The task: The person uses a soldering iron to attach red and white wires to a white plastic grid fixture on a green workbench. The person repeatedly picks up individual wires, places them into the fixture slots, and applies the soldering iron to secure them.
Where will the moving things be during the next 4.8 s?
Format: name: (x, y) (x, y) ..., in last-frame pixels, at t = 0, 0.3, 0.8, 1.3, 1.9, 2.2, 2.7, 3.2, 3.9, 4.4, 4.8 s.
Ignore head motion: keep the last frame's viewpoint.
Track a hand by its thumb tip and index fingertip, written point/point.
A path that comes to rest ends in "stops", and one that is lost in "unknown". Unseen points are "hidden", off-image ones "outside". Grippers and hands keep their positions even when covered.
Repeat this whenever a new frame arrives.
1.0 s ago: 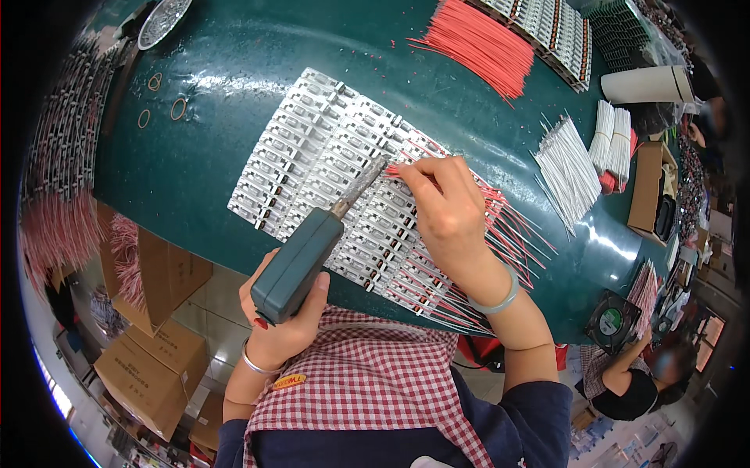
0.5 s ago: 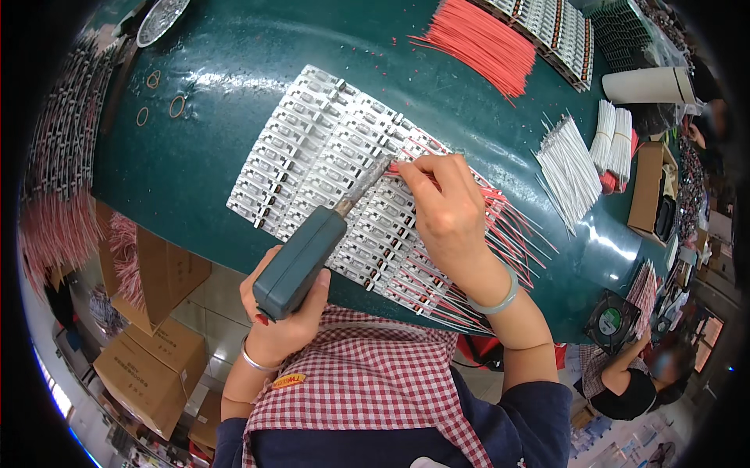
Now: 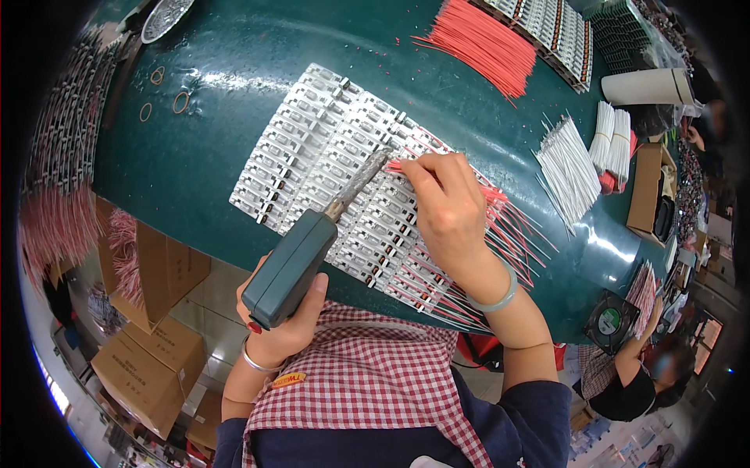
dark green soldering gun: (301, 250) (299, 251) (308, 252) (308, 254) (296, 260) (291, 264) (303, 264) (288, 272) (283, 275) (295, 273) (302, 271)
small bunch of red wires: (395, 166) (394, 179) (393, 176) (393, 175) (392, 176) (393, 190) (387, 187) (386, 188) (382, 199) stops
left hand: (320, 278)/(307, 257) (317, 280)/(307, 261) (321, 279)/(315, 266) (320, 282)/(314, 269) (314, 288)/(303, 271) (311, 290)/(299, 274) (316, 292)/(307, 277) (307, 296)/(297, 277) (304, 298)/(292, 282) (310, 298)/(302, 285) (314, 297)/(306, 285)
right hand: (420, 184)/(411, 164) (417, 200)/(410, 177) (417, 197)/(407, 173) (415, 201)/(408, 173) (415, 199)/(409, 174) (414, 211)/(408, 186) (409, 210)/(400, 185) (409, 208)/(400, 184) (406, 216)/(396, 197) stops

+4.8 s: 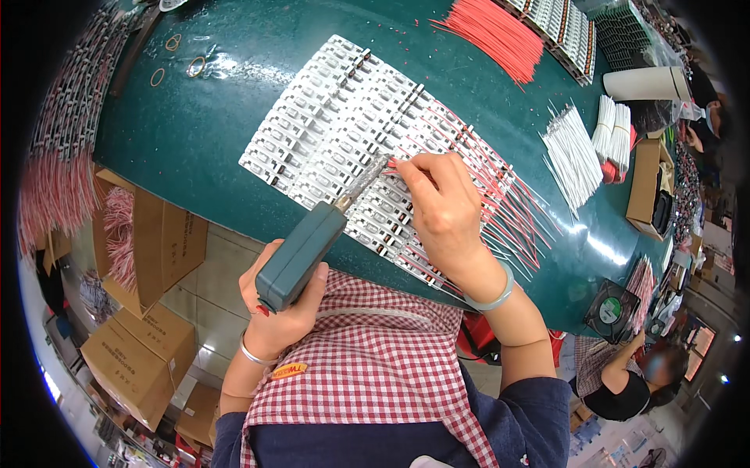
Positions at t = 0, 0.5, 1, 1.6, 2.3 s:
dark green soldering gun: (309, 240) (298, 247) (297, 250) (307, 250) (291, 261)
small bunch of red wires: (394, 164) (392, 164) (387, 177) (387, 173) (380, 184)
left hand: (320, 268)/(313, 255) (314, 274)/(306, 258) (312, 277)/(305, 261) (314, 278)/(308, 262) (307, 287)/(297, 267)
right hand: (414, 187)/(406, 164) (411, 182)/(407, 165) (412, 196)/(402, 176) (411, 195)/(400, 173) (405, 201)/(394, 183)

